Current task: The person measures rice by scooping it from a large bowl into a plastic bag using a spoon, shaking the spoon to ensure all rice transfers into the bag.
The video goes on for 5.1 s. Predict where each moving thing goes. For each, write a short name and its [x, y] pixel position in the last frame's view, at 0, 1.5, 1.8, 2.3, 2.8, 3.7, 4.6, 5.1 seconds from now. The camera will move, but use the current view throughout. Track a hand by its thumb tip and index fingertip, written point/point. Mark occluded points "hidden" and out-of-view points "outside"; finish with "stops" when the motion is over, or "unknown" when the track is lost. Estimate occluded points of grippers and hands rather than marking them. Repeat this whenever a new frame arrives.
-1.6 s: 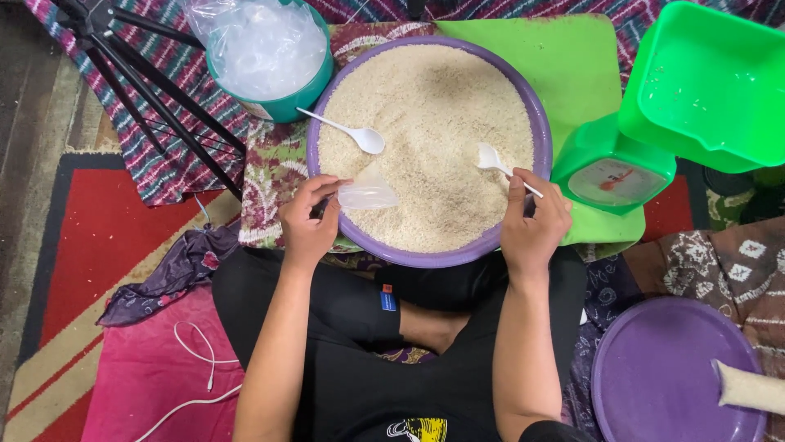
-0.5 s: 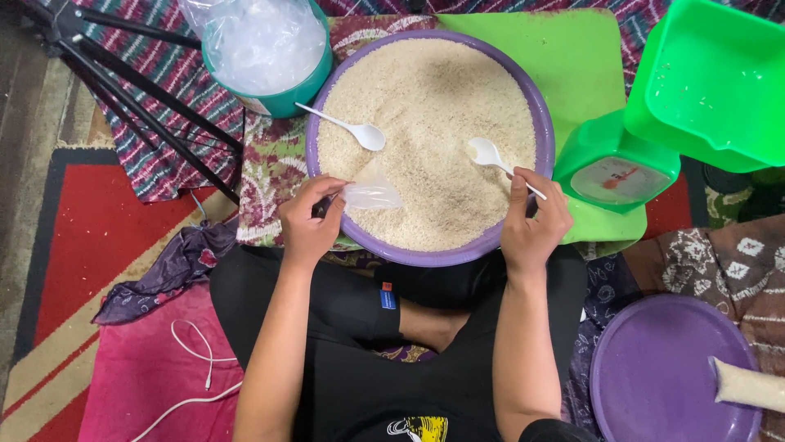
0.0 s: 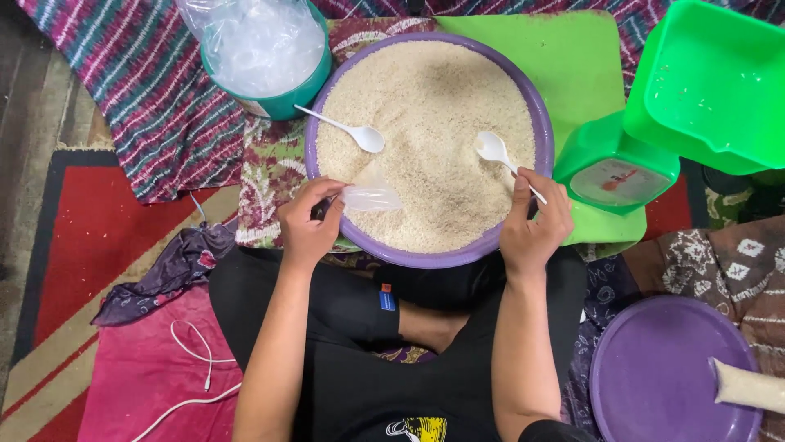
white plastic spoon: [507, 162] [500, 168] [505, 165] [507, 168] [511, 167] [508, 166] [427, 213] [416, 209]
right hand: [522, 173]/[515, 170] [505, 178]/[502, 176] [521, 176]/[514, 171] [524, 175]/[515, 174] [528, 176]/[519, 174] [528, 175]/[519, 172] [448, 212]/[444, 208] [436, 210]/[428, 208]

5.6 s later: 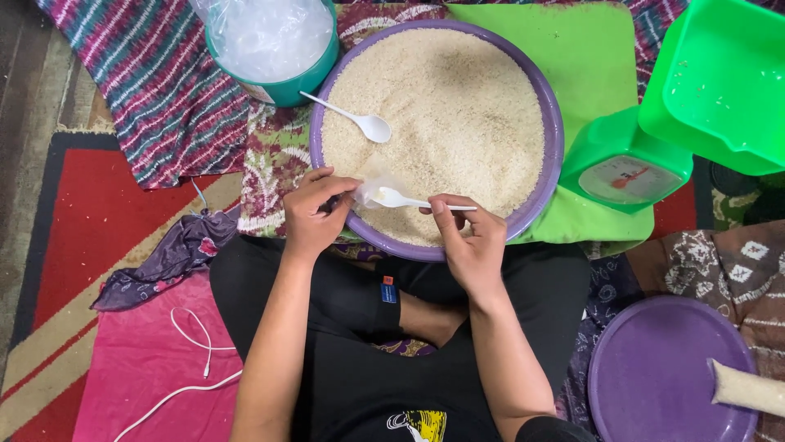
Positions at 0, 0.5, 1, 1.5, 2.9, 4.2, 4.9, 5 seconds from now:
white plastic spoon: [415, 203] [415, 201] [409, 204] [399, 186] [396, 207] [411, 195] [537, 159] [533, 158]
right hand: [435, 203]/[428, 203] [430, 202]/[424, 199] [418, 207]/[415, 205] [412, 213]/[398, 206] [412, 216]/[400, 218] [437, 212]/[425, 208] [544, 172]/[537, 165] [537, 167]/[529, 164]

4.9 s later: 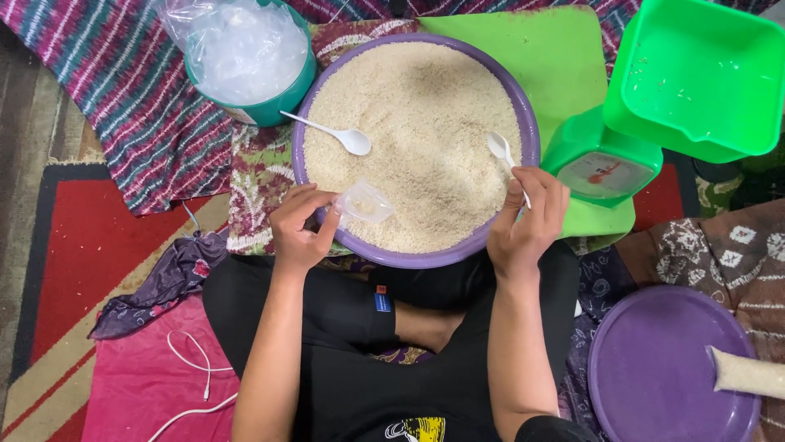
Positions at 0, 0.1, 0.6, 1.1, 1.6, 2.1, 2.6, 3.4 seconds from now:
white plastic spoon: [509, 163] [506, 163] [498, 163] [500, 165] [502, 160] [477, 157] [472, 165] [474, 171]
right hand: [516, 176]/[509, 169] [511, 171]/[503, 168] [517, 172]/[506, 168] [504, 172]/[499, 168] [517, 172]/[510, 166] [485, 173]/[481, 166] [486, 178]/[480, 171] [492, 179]/[485, 177]

